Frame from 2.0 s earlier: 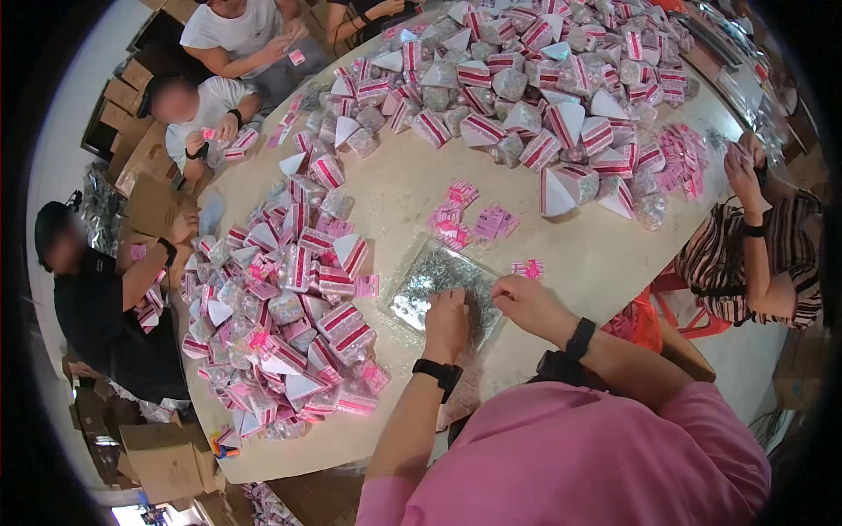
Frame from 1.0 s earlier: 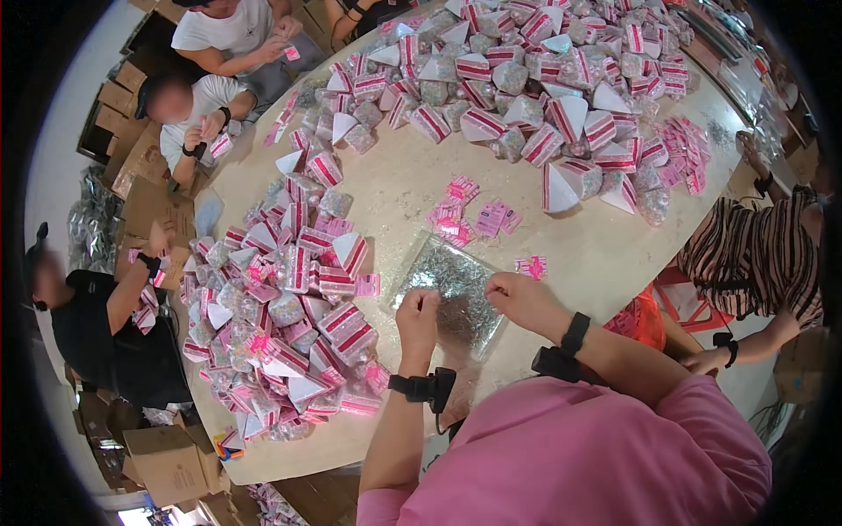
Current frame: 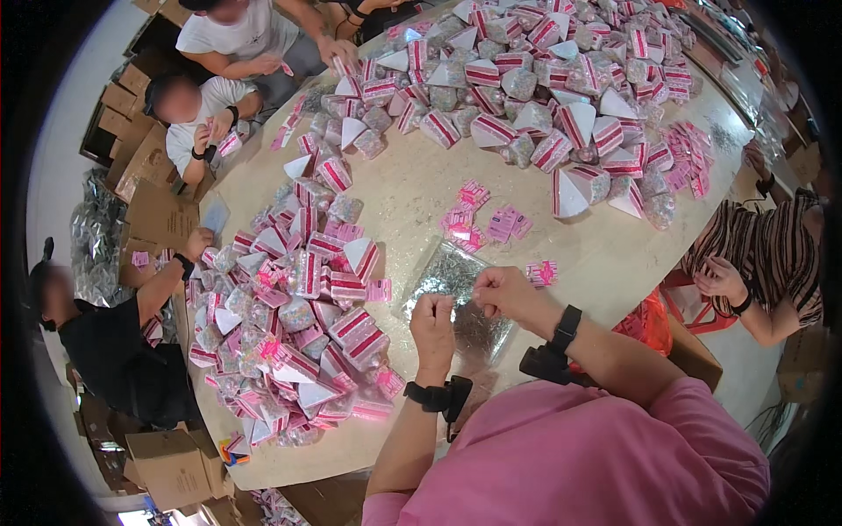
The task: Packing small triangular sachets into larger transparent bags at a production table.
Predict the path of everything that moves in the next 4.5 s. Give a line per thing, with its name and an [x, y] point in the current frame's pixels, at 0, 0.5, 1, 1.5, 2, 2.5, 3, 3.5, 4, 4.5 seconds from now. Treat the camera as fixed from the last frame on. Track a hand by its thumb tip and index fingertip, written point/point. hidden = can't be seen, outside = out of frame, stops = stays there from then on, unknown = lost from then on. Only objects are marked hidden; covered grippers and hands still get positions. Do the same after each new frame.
pink paper hang tag: [541, 274] [541, 274] [520, 269] [490, 263] [499, 289] [505, 296] [527, 319] [542, 350] [565, 346] hidden
small metal ball chain: [464, 296] [563, 259] [556, 264] [546, 271] [532, 281] [515, 283] [513, 303] [511, 306] [521, 314] [523, 324]
left hand: [449, 299]/[447, 307] [495, 297]/[487, 289] [550, 279]/[552, 263] [471, 265]/[481, 231] [506, 310]/[479, 251] [523, 330]/[490, 279] [510, 315]/[506, 304] [502, 312]/[502, 319] [521, 347]/[520, 305] [521, 325]/[517, 335]
right hand: [475, 296]/[475, 298] [564, 257]/[562, 258] [614, 291]/[614, 291] [584, 274]/[582, 275] [540, 278]/[539, 272] [530, 270]/[528, 268] [516, 291]/[517, 288] [515, 301]/[510, 306] [523, 325]/[525, 335] [527, 338]/[527, 320]

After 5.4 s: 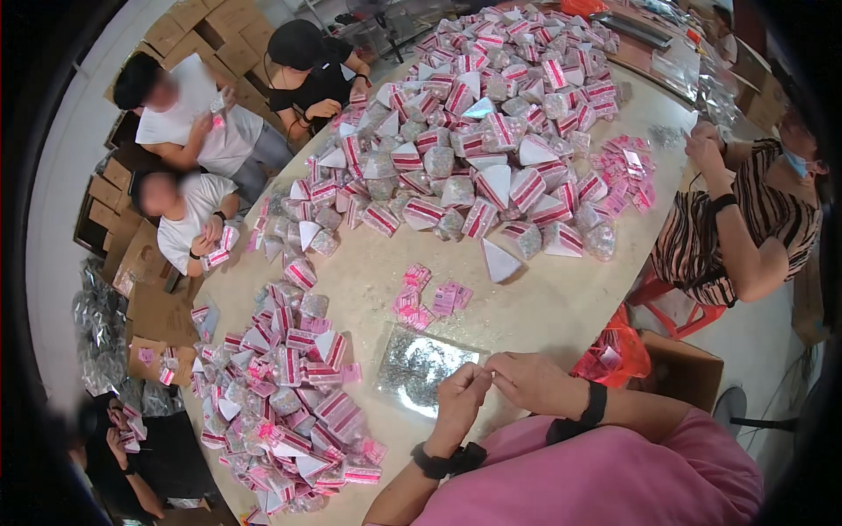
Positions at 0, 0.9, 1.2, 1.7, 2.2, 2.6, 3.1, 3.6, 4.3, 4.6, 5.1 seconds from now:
wrapped triangular cake-slice toy: [501, 260] [502, 255] [509, 266] [446, 326] [410, 400] [401, 396] [368, 399] [365, 405] [369, 398] [372, 393] [379, 387]
small metal ball chain: [489, 371] hidden hidden hidden [446, 382] [432, 391] [413, 403] [409, 405] [411, 396] [412, 391] [416, 389]
left hand: [486, 371]/[487, 385] [514, 267]/[483, 254] [519, 274]/[495, 256] [447, 342]/[454, 318] [394, 409]/[420, 357] [383, 404]/[403, 357] [388, 410]/[363, 365] [397, 418]/[353, 371] [410, 412]/[357, 370] [415, 406]/[357, 368] [422, 401]/[370, 363]
right hand: [498, 377]/[493, 368] [582, 356]/[583, 355] [582, 361]/[583, 360] [535, 351]/[533, 352] [453, 383]/[446, 387] [439, 406]/[432, 405] [426, 412]/[418, 405] [422, 409]/[415, 403] [425, 399]/[423, 396] [425, 394]/[426, 392] [423, 391]/[423, 380]

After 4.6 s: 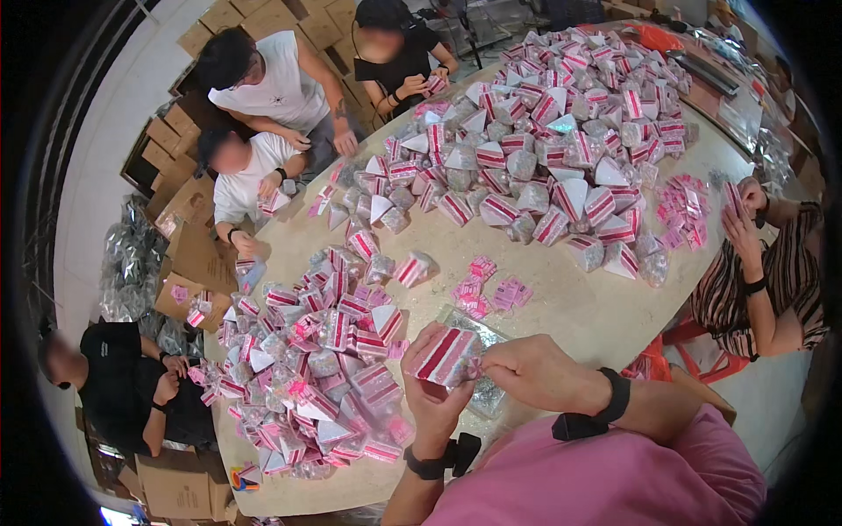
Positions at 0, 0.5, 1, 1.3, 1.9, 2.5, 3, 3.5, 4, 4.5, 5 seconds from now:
wrapped triangular cake-slice toy: [447, 358] [454, 354] [436, 366] [263, 364] hidden hidden hidden hidden hidden hidden hidden
small metal ball chain: hidden hidden hidden hidden hidden hidden hidden [481, 360] [492, 360] [504, 359] [517, 358]
left hand: [477, 381]/[428, 335] [483, 378]/[440, 333] [453, 378]/[423, 345] [278, 368]/[249, 365] [503, 410]/[501, 392] [494, 402]/[493, 390] [484, 390]/[482, 380] [479, 361]/[478, 358] [470, 362]/[468, 371] [475, 367]/[476, 372] [510, 364]/[507, 369]
right hand: [492, 369]/[491, 369] [488, 368]/[489, 357] [467, 375]/[473, 375] [491, 374]/[495, 375] [492, 369]/[489, 366] [491, 361]/[490, 357] [499, 355]/[499, 353] [487, 362]/[488, 363] [497, 355]/[499, 361] [485, 361]/[486, 362] [524, 350]/[523, 355]

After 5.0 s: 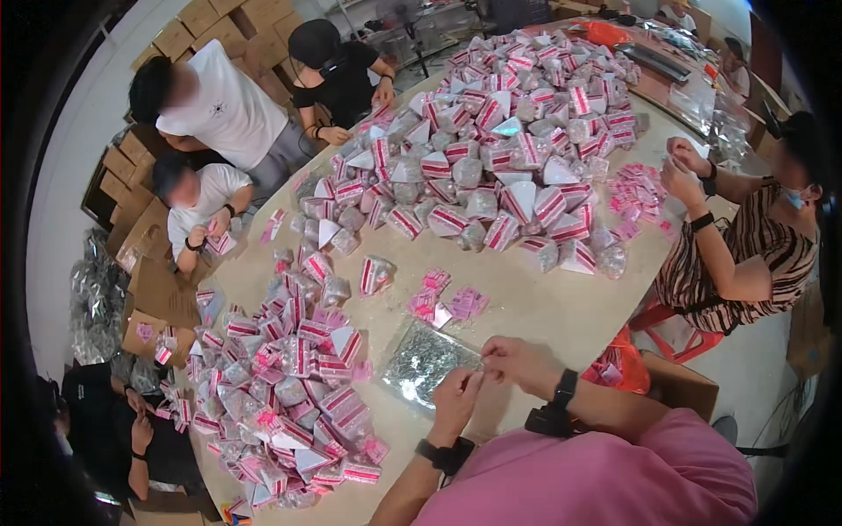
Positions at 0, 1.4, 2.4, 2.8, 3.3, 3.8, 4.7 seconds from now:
pink paper hang tag: hidden [474, 303] [487, 335] [490, 344] hidden hidden hidden
small metal ball chain: [482, 367] hidden [484, 319] [486, 324] [481, 330] [489, 350] [493, 360]
left hand: [475, 374]/[472, 378] [456, 297]/[463, 299] [477, 324]/[488, 323] [482, 331]/[492, 328] [482, 338]/[478, 338] [503, 361]/[497, 331] [493, 364]/[487, 362]
right hand: [487, 359]/[487, 364] [519, 326]/[518, 323] [488, 320]/[488, 319] [492, 317]/[489, 317] [491, 327]/[489, 324] [491, 346]/[491, 349] [495, 355]/[493, 354]

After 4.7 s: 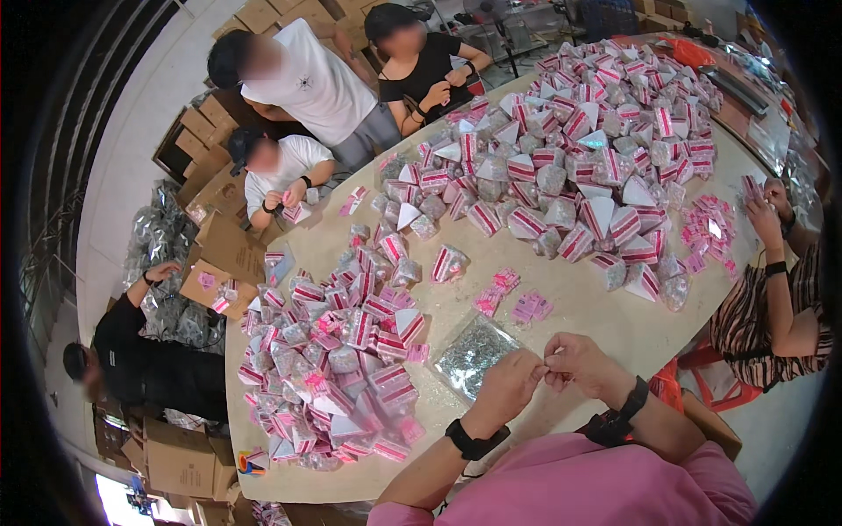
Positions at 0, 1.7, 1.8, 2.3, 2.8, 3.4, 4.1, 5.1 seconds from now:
wrapped triangular cake-slice toy: [526, 222] [526, 222] [526, 222] [521, 222] [522, 244] [469, 318] [436, 373] [432, 374]
small metal ball chain: [545, 366] hidden hidden hidden hidden hidden [494, 389] [460, 387]
left hand: [543, 370]/[539, 366] [536, 281]/[530, 275] [524, 257]/[510, 240] [538, 228]/[504, 226] [519, 252]/[516, 242] [457, 321]/[463, 299] [430, 389]/[425, 354] [447, 392]/[413, 359]
right hand: [548, 361]/[546, 360] [610, 344]/[607, 348] [614, 350]/[613, 355] [650, 378]/[647, 383] [631, 359]/[630, 362] [600, 364]/[596, 365] [502, 398]/[500, 390] [471, 401]/[478, 396]

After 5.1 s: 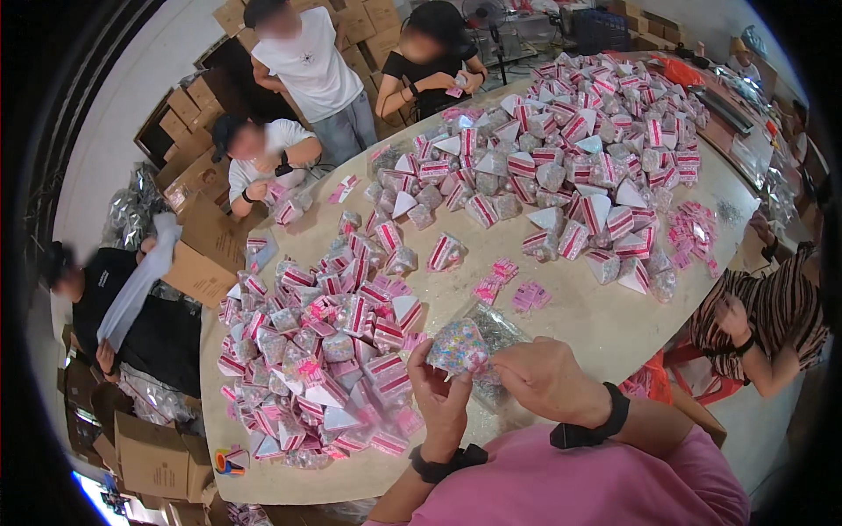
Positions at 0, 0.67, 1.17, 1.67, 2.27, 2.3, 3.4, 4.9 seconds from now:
wrapped triangular cake-slice toy: [459, 350] [465, 350] [471, 347] [467, 346] [473, 345] [473, 345] [433, 351] [331, 318]
small metal ball chain: [489, 362] [493, 354] [494, 344] [492, 339] [495, 334] [494, 334] [485, 337] hidden
left hand: [469, 371]/[431, 338] [471, 370]/[430, 346] [470, 363]/[444, 350] [475, 364]/[439, 350] [481, 357]/[448, 348] [483, 357]/[449, 348] [423, 355]/[401, 337] [482, 357]/[477, 357]
right hand: [501, 376]/[508, 371] [503, 368]/[507, 365] [502, 360]/[501, 355] [502, 354]/[502, 350] [508, 347]/[503, 339] [508, 346]/[504, 339] [496, 347]/[496, 332] [544, 367]/[540, 370]

